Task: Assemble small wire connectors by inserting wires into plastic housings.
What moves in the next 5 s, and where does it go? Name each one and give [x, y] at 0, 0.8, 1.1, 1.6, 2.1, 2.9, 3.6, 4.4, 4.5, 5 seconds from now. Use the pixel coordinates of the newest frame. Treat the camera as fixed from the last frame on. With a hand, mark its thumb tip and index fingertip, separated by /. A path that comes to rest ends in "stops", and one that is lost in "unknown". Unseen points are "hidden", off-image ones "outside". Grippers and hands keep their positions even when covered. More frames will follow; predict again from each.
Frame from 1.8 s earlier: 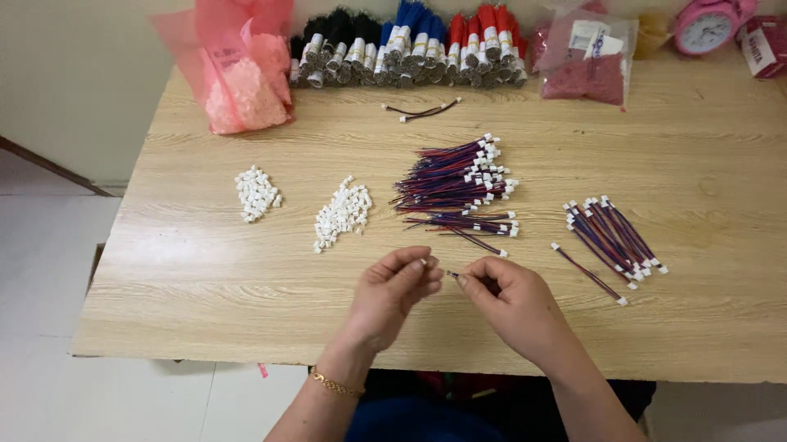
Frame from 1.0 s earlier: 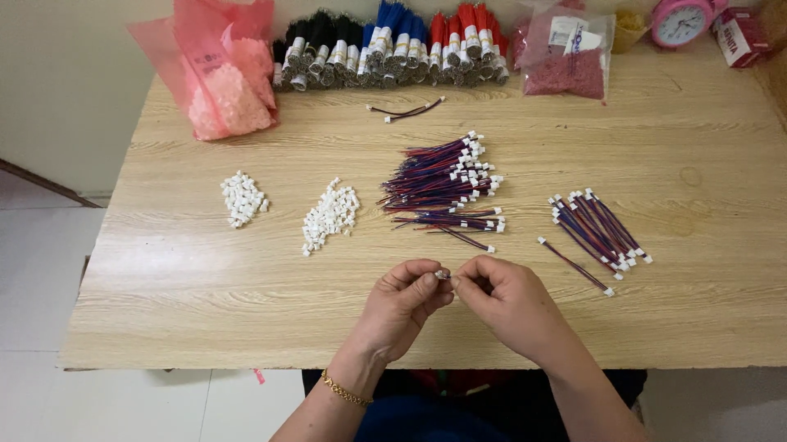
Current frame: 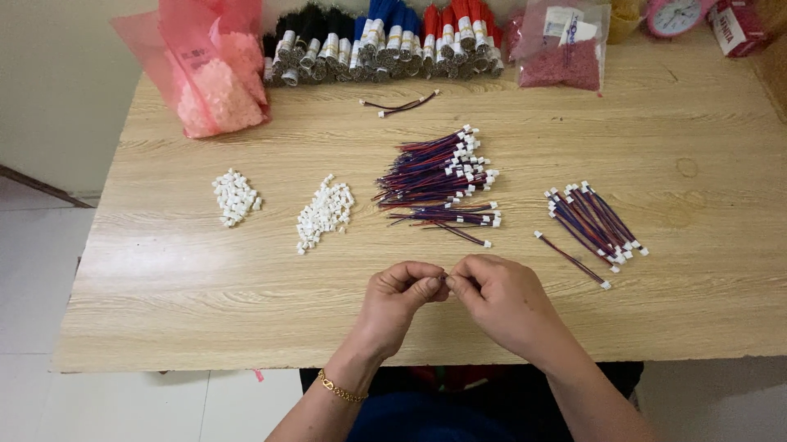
red, blue and black wire lead: [450, 279] [544, 263] [579, 258] stops
small white plastic housing: [443, 277] [521, 239] [545, 227] stops
red, blue and black wire lead: [461, 233] [461, 233] [465, 236] [480, 244] [465, 281] [562, 331] [565, 319] [531, 305] stops
left hand: [438, 282]/[440, 278] [465, 243]/[461, 232] [456, 244]/[454, 230] [426, 242]/[423, 210] [455, 255]/[469, 225] [485, 285]/[490, 277] [483, 290]/[482, 300] [476, 282]/[478, 280] stops
right hand: [450, 281]/[460, 290] [527, 247]/[530, 230] [478, 253]/[481, 243] [504, 264]/[506, 258] [480, 283]/[484, 282] [502, 288]/[505, 284] [532, 281]/[534, 270] [505, 288]/[503, 295] [503, 288]/[500, 295] [497, 282]/[492, 275]

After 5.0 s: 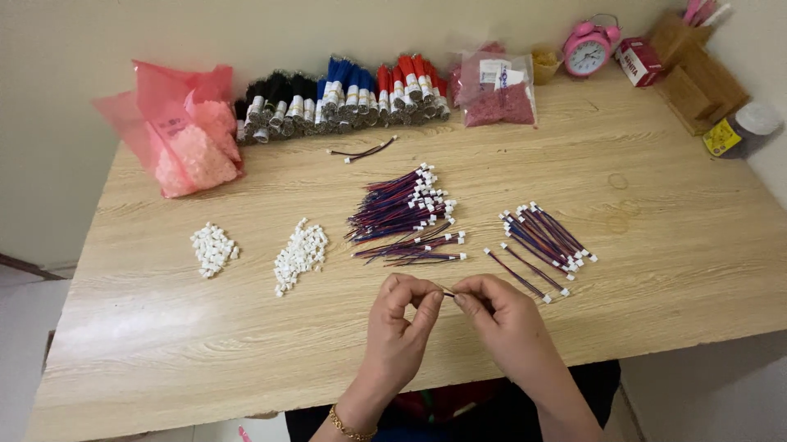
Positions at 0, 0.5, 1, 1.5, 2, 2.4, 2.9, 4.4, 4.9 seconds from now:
red, blue and black wire lead: [453, 295] [450, 294] [449, 299] [452, 301] [454, 302] [440, 301] [448, 300] [455, 312] [452, 316]
left hand: [437, 295]/[438, 299] [427, 291]/[435, 284] [433, 296]/[437, 301] [428, 296]/[435, 306] [444, 297]/[444, 301] [421, 292]/[421, 288] [320, 267]/[317, 274] [424, 310]/[427, 293] [425, 313]/[430, 300]
right hand: [459, 297]/[455, 292] [456, 299]/[455, 302] [453, 304]/[452, 309] [458, 307]/[457, 310] [457, 312]/[451, 305] [444, 304]/[445, 310] [445, 304]/[448, 314] [458, 317]/[454, 325] [453, 319]/[449, 326]

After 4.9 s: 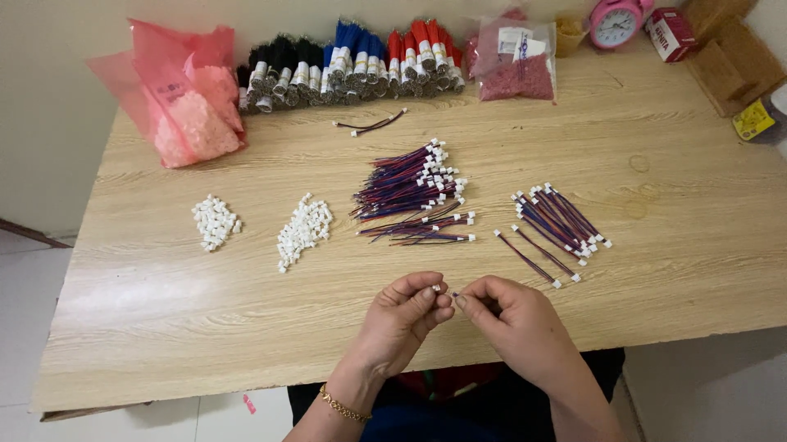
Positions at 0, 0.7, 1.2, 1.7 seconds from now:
left hand: [432, 293]/[438, 280] [439, 301]/[447, 295] stops

